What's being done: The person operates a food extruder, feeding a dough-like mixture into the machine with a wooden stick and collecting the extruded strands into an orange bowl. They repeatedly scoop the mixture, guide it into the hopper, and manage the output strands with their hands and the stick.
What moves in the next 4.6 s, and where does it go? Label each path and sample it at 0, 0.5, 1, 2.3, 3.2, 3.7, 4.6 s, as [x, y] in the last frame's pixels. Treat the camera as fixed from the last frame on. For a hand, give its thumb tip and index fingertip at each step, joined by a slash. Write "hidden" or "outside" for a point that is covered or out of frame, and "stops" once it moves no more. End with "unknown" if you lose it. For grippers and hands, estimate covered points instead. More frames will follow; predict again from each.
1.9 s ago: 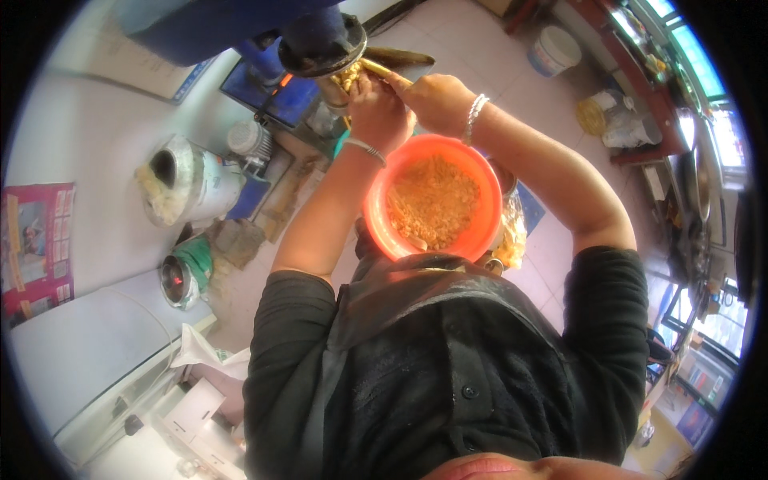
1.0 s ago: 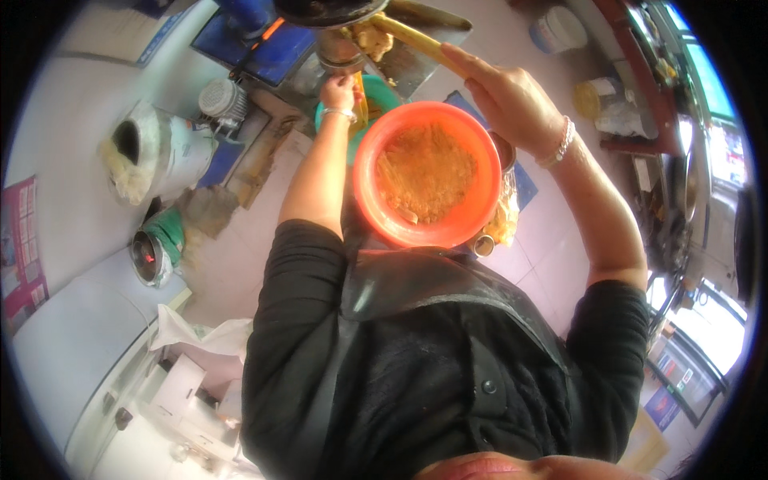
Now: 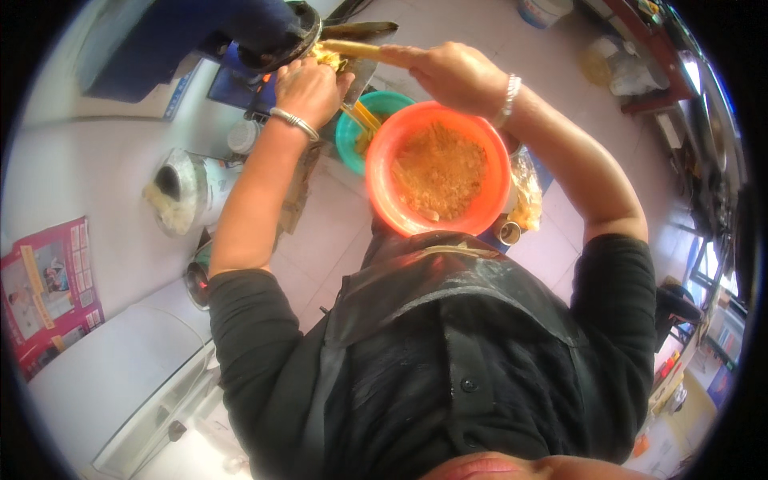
wooden stick: [366, 52] [345, 53] [354, 54] [484, 103] [502, 151] [511, 163] [507, 160]
left hand: [351, 78]/[325, 77] [368, 95]/[337, 62] [371, 102]/[340, 65] [406, 176]/[409, 162] [420, 179]/[406, 154] [436, 202]/[426, 185] [415, 175]/[416, 174]
right hand: [423, 73]/[385, 49] [390, 76]/[343, 51] [406, 79]/[366, 56] [501, 132]/[493, 107] [509, 174]/[510, 157] [505, 183]/[511, 173] [503, 180]/[508, 169]

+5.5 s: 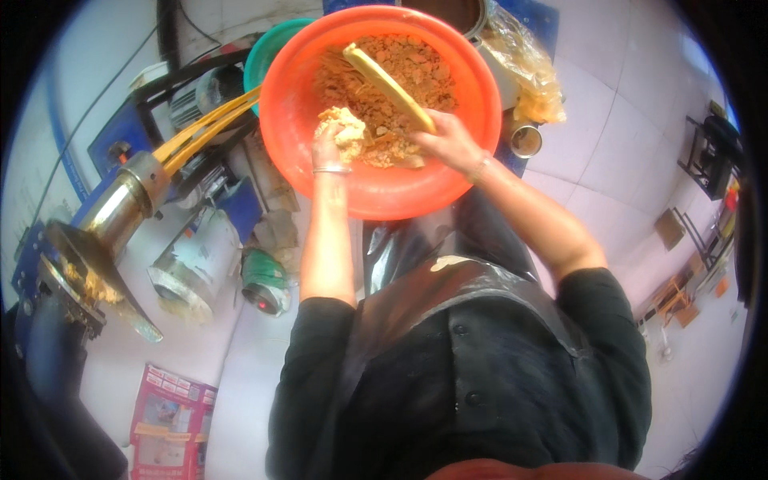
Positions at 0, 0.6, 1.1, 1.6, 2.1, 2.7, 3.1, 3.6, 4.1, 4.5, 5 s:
wooden stick: [390, 88] [227, 165] [115, 285] [112, 267] [112, 269] [107, 280] [101, 265] [111, 274] [113, 287] [110, 280] [106, 286]
handful of yellow dough: [342, 130] [358, 149] [357, 156] [375, 133] [381, 134] [392, 134] [385, 151] [399, 134] [380, 167] [368, 170] [375, 140]
left hand: [335, 122]/[342, 117] [358, 126]/[359, 113] [347, 115]/[360, 104] [354, 90]/[370, 93] [358, 99]/[372, 98] [389, 92]/[396, 95] [371, 91]/[370, 78] [397, 91]/[399, 85] [353, 111]/[378, 94] [338, 124]/[378, 104] [378, 98]/[382, 96]
right hand: [410, 134]/[402, 120] [364, 209]/[285, 167] [166, 285]/[119, 274] [157, 267]/[114, 252] [169, 272]/[115, 260] [156, 284]/[101, 261] [165, 275]/[104, 248] [173, 282]/[113, 260] [174, 294]/[117, 273] [168, 284]/[112, 266] [133, 290]/[98, 271]

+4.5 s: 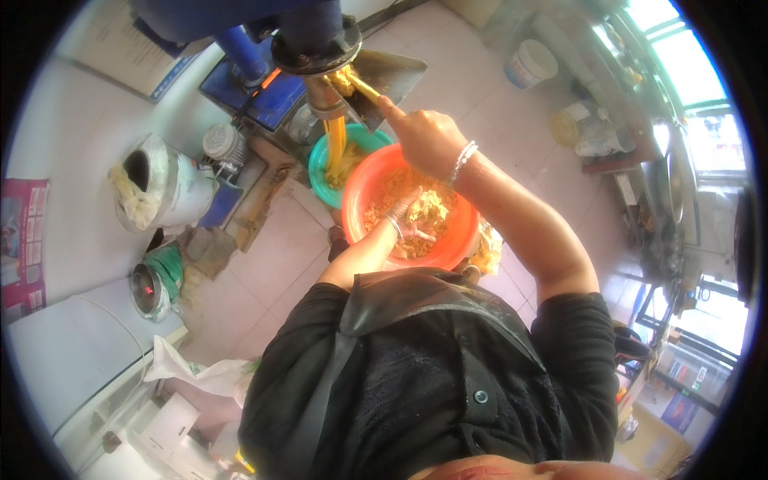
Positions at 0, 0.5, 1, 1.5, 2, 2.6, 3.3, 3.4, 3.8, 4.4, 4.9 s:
wooden stick: [370, 92] [379, 92] [372, 89] [374, 81] [375, 86] [455, 104] [521, 232] [518, 241] [519, 241] [500, 214] [421, 129]
handful of yellow dough: [430, 210] [430, 206] [428, 211] [430, 213] [423, 206] [411, 205] [436, 219] [436, 219] [436, 219] [399, 223] [426, 201]
left hand: [421, 188]/[433, 198] [432, 197]/[433, 198] [433, 200]/[436, 203] [431, 203]/[437, 202] [432, 201]/[431, 197] [411, 200]/[410, 199] [467, 183]/[466, 181] [472, 184]/[473, 182] [480, 190]/[475, 190] [383, 241]/[380, 222] [423, 211]/[421, 198]
right hand: [410, 137]/[386, 97] [407, 117]/[390, 88] [405, 122]/[385, 91] [406, 122]/[387, 85] [419, 127]/[396, 89] [478, 137]/[467, 106] [520, 260]/[526, 245] [516, 267]/[523, 252] [518, 268]/[525, 254] [505, 243]/[509, 224] [466, 182]/[453, 142]

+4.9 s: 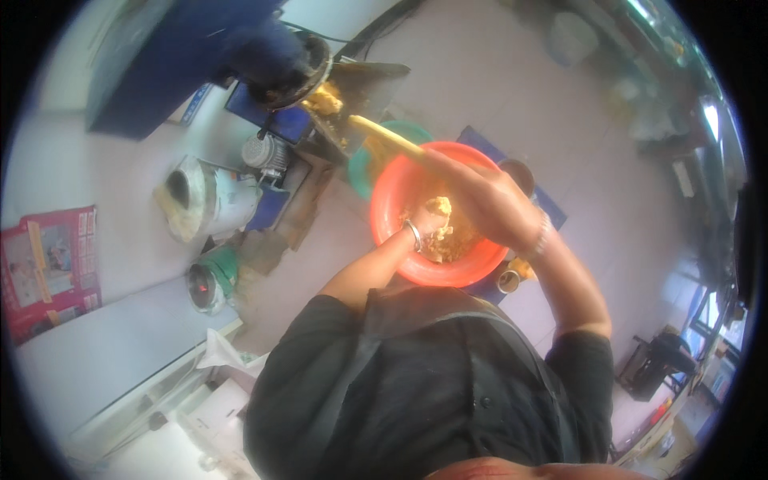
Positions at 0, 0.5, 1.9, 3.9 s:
wooden stick: [396, 142] [355, 110] [351, 96] [347, 110]
handful of yellow dough: [439, 210] [428, 215] [426, 214] [390, 254]
left hand: [449, 216]/[449, 201] [444, 212]/[453, 195] [442, 201]/[447, 191] [402, 238]/[419, 236]
right hand: [461, 196]/[434, 151] [414, 141]/[384, 113] [390, 136]/[366, 98] [381, 143]/[385, 137]

